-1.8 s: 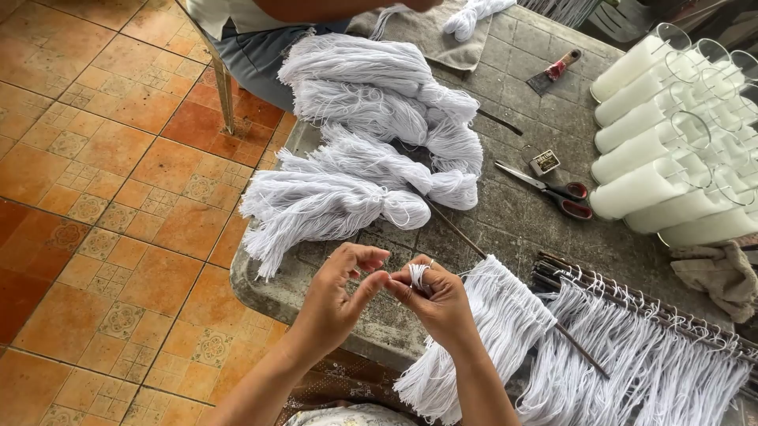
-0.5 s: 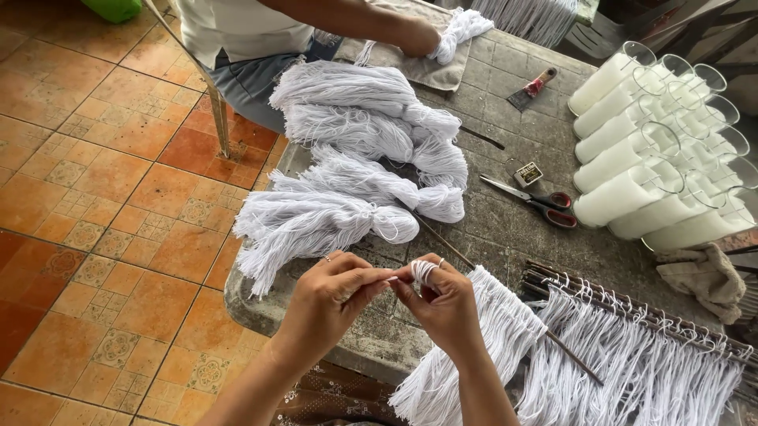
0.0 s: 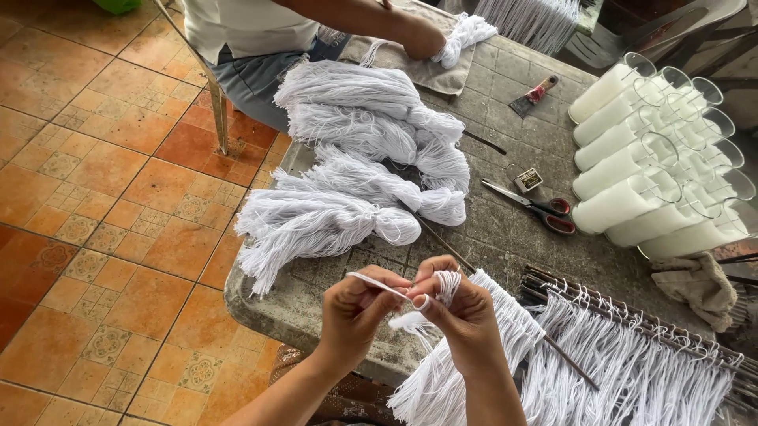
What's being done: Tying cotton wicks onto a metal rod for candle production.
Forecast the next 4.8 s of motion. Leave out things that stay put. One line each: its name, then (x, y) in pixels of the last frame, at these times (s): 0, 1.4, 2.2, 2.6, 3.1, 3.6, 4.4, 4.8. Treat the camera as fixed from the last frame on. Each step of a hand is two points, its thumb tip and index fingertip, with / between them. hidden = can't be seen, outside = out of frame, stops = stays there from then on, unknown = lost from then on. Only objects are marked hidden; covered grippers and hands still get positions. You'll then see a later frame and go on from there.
small bunch of looped wicks: (445, 288) (433, 282) (444, 281) (433, 281) (412, 291) (433, 280) (434, 288) (466, 281)
white cotton wick strand: (388, 289) (413, 292) (408, 287) (410, 287) (399, 287) hidden hidden hidden
left hand: (400, 295)/(402, 288) (415, 287)/(408, 287) (393, 279)/(393, 288) (410, 280)/(403, 285) (395, 280)/(391, 282) (427, 292)/(416, 276) (423, 314)/(404, 251) (347, 271)/(343, 278)
right hand: (417, 301)/(414, 298) (424, 285)/(417, 296) (425, 288)/(416, 276) (408, 291)/(409, 291) (401, 295)/(393, 286) (466, 261)/(412, 251) (449, 272)/(421, 256) (484, 246)/(473, 253)

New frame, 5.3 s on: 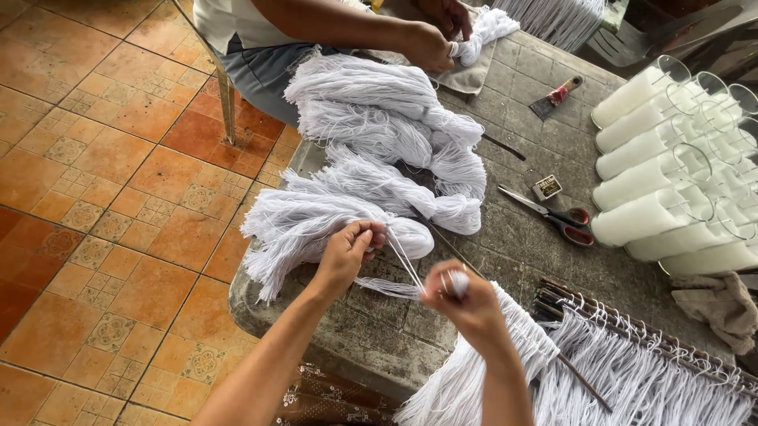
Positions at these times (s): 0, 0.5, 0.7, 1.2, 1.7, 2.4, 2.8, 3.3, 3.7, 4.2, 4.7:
small bunch of looped wicks: (452, 284) (488, 272) (527, 279) (378, 286) (378, 285) (422, 288) (515, 282) (473, 287) (456, 287) (469, 312) (467, 311)
white cotton wick strand: (403, 257) (443, 288) (430, 284) (366, 300) (359, 296) (397, 284) (428, 283) (418, 292) (407, 297) (366, 322) (430, 308)
left hand: (370, 232)/(383, 230) (434, 294)/(454, 282) (363, 290)/(382, 278) (345, 300)/(341, 293) (336, 286)/(331, 287) (394, 292)/(409, 264) (367, 291)/(375, 306) (386, 298)/(389, 297) (393, 315)/(388, 321) (421, 318)/(423, 305) (421, 304)/(418, 307)
right hand: (419, 302)/(424, 303) (459, 271)/(462, 278) (504, 276)/(508, 285) (359, 307)/(365, 296) (356, 299)/(364, 298) (387, 289)/(388, 290) (484, 269)/(494, 284) (426, 297)/(436, 276) (417, 296)/(415, 282) (432, 322)/(429, 310) (430, 317)/(432, 319)

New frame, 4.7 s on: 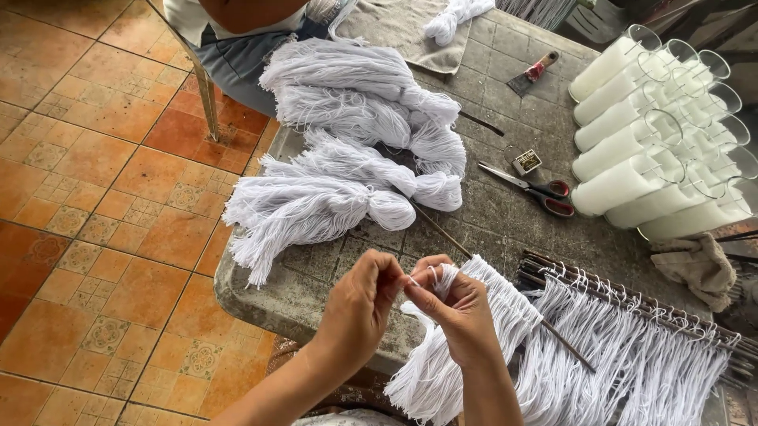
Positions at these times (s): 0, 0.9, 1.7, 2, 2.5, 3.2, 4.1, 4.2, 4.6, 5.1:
small bunch of looped wicks: (444, 282) (436, 274) (440, 272) (438, 277) (418, 289) (436, 276) (450, 229) (414, 213) (397, 215) (403, 218)
left hand: (400, 278)/(397, 282) (382, 265)/(384, 276) (402, 285)/(392, 286) (393, 283)/(383, 282) (413, 278)/(412, 271) (413, 286)/(413, 280) (356, 233)/(356, 233) (363, 222)/(366, 219) (356, 214)/(361, 211) (357, 217)/(363, 212)
right hand: (408, 290)/(411, 293) (417, 281)/(413, 282) (404, 286)/(402, 279) (396, 287)/(401, 286) (413, 294)/(422, 307) (469, 260)/(424, 234) (420, 229)/(419, 222) (387, 219)/(390, 203) (375, 215)/(377, 213) (379, 214)/(380, 215)

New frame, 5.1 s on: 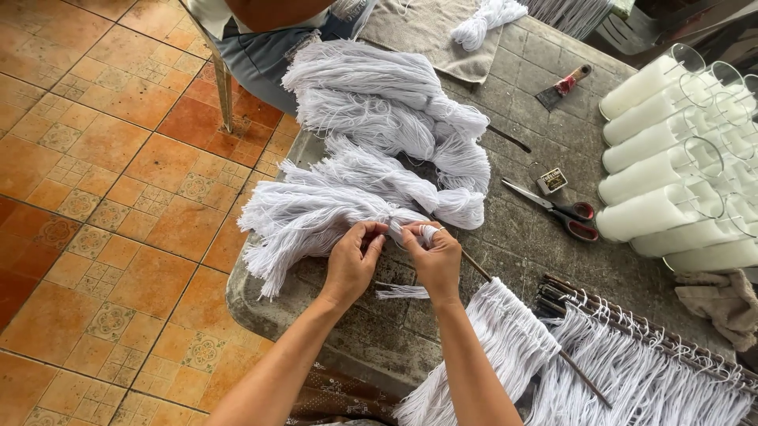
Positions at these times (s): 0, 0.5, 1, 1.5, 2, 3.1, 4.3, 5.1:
small bunch of looped wicks: (428, 237) (437, 238) (469, 242) (444, 234) (453, 239) (496, 293) (484, 281) (401, 278)
white cotton wick strand: hidden hidden hidden hidden (431, 229) (459, 291) (401, 288) (371, 287)
left hand: (380, 234)/(386, 228) (380, 235)/(386, 230) (401, 233)/(409, 208) (392, 238)/(399, 236) (381, 239)/(389, 236) (431, 266)/(460, 263) (329, 274)/(335, 272) (358, 291)/(350, 288)
right hand: (402, 230)/(403, 231) (411, 235)/(408, 228) (445, 245)/(445, 235) (417, 235)/(420, 227) (426, 235)/(429, 234) (461, 298)/(463, 301) (465, 281)/(460, 277) (371, 289)/(375, 282)

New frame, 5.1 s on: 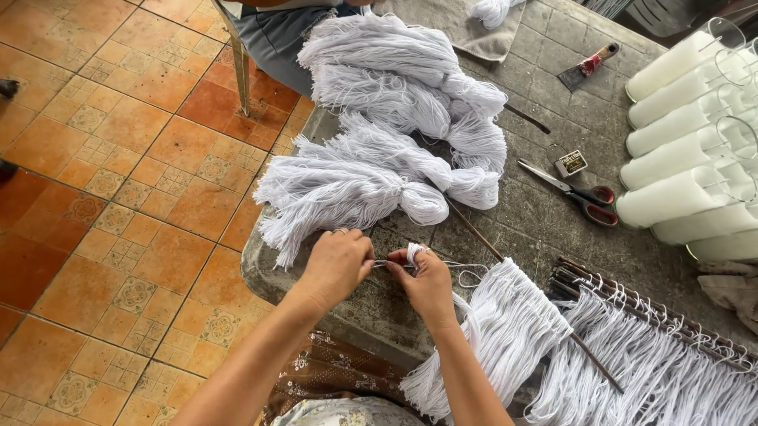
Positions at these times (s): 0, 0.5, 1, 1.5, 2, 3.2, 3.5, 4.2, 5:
small bunch of looped wicks: (415, 254) (414, 255) (401, 262) (594, 268) (616, 295) (489, 288) (493, 278) (464, 273) (477, 277)
white cotton wick strand: (385, 263) (375, 265) (376, 268) (467, 251) (470, 252) (391, 289) (447, 289) (443, 282) (440, 275)
left hand: (371, 267)/(364, 263) (345, 266)/(337, 266) (360, 279)/(349, 277) (376, 254)/(387, 265) (379, 247)/(384, 232) (435, 288)/(426, 274) (453, 308)/(442, 294) (441, 290)/(437, 284) (433, 295)/(422, 296)
right hand: (385, 264)/(389, 258) (387, 263)/(392, 260) (371, 276)/(373, 261) (569, 253)/(566, 256) (612, 278)/(583, 288) (447, 300)/(449, 292) (455, 289)/(458, 279) (450, 275)/(449, 285) (462, 294)/(439, 279)

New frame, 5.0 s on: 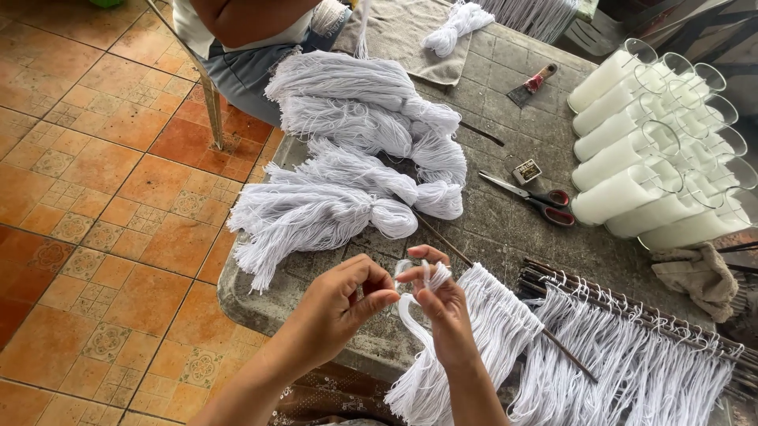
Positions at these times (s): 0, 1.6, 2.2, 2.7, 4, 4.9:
metal rod with white wicks: (506, 295) (471, 274) (398, 283) (395, 289) (515, 269) (487, 264)
small bunch of looped wicks: (436, 278) outside (561, 340) (543, 338) hidden hidden
large knotted bundle of white wicks: (314, 218) (314, 218) (314, 218) (314, 218) (314, 218) (303, 243)
left hand: (397, 298)/(389, 301) (451, 264)/(458, 256) (343, 277)/(352, 253) (356, 291)/(367, 269) (494, 261)/(502, 254) (355, 280)/(357, 239)
right hand: (423, 294)/(404, 284) outside (583, 339)/(554, 331) (574, 333)/(527, 321) (457, 420)/(477, 422) (413, 264)/(417, 245)

